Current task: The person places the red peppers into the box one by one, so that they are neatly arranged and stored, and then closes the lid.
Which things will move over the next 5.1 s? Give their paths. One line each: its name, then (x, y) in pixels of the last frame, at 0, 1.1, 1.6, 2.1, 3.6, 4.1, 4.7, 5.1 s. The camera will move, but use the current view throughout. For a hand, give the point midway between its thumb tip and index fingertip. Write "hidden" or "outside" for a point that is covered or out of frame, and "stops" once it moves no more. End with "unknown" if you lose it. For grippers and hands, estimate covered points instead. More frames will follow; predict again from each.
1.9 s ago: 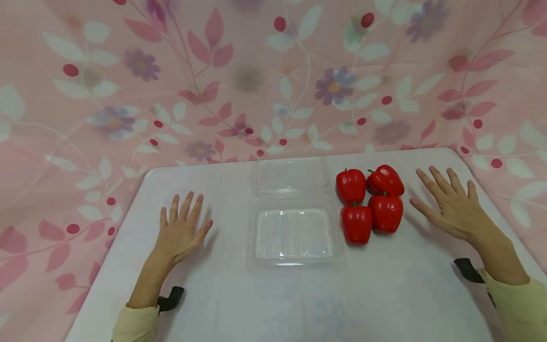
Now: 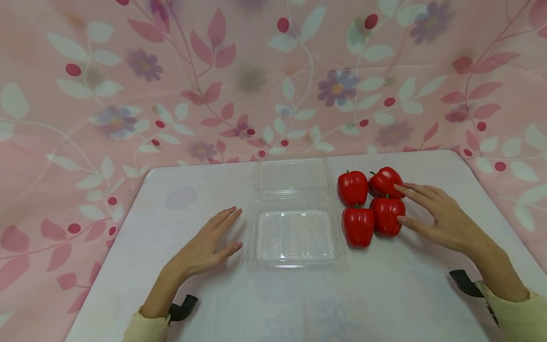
red bell pepper: (387, 216) (387, 216) (387, 217) (390, 217) (398, 224) (401, 223) (398, 217) (386, 212)
right hand: (398, 208) (391, 217) (392, 218) (391, 218) (401, 228) (405, 228) (402, 220) (392, 217)

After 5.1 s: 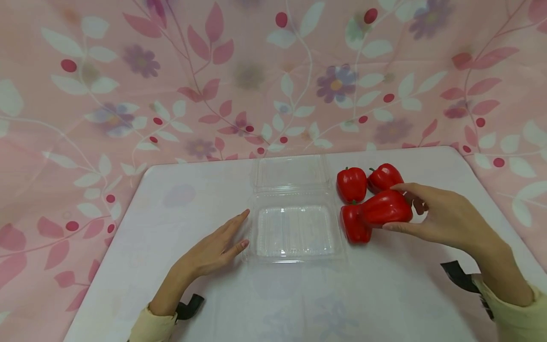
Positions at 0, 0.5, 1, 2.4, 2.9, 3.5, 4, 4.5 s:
red bell pepper: (385, 209) (360, 211) (337, 214) (288, 235) (280, 237) (276, 238) stops
right hand: (391, 213) (365, 212) (342, 216) (288, 237) (280, 240) (276, 241) stops

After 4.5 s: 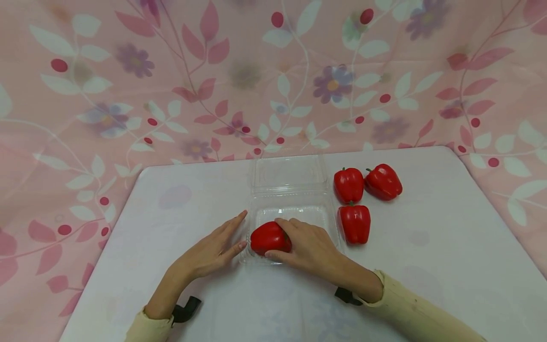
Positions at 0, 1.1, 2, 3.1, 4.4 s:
right hand: (270, 242) (304, 224) (336, 213) (353, 218) (359, 224)

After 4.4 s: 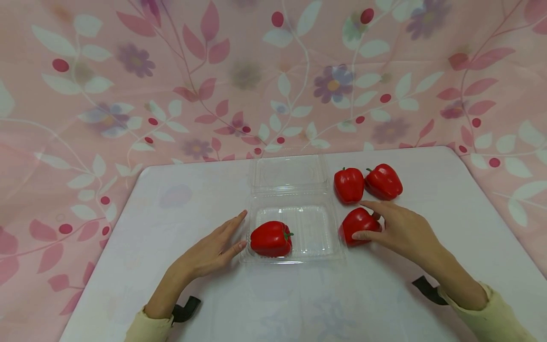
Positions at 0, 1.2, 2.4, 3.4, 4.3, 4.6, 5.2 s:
red bell pepper: (359, 226) (365, 220) (351, 209) (322, 218) (314, 229) (314, 232) (313, 236)
right hand: (359, 224) (368, 223) (355, 210) (325, 219) (316, 230) (317, 233) (316, 237)

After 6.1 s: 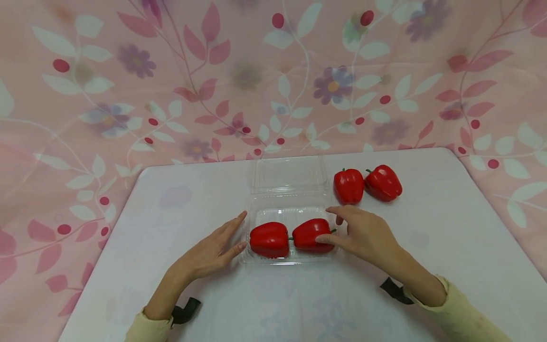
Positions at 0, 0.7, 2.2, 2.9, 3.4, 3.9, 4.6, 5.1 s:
right hand: (323, 229) (351, 203) (378, 182) (380, 183) (380, 182) (387, 180) (388, 182) (389, 189)

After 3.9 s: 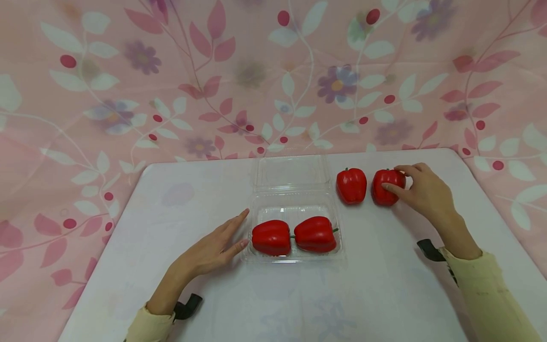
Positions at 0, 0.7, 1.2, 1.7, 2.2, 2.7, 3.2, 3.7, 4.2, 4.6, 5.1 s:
red bell pepper: (388, 187) (391, 188) (391, 192) (391, 193) (392, 191) (394, 184) (386, 180) (370, 181) (354, 182) (338, 185) (320, 191)
right hand: (390, 180) (391, 182) (392, 189) (394, 194) (396, 192) (398, 185) (391, 181) (376, 181) (358, 182) (341, 185) (323, 191)

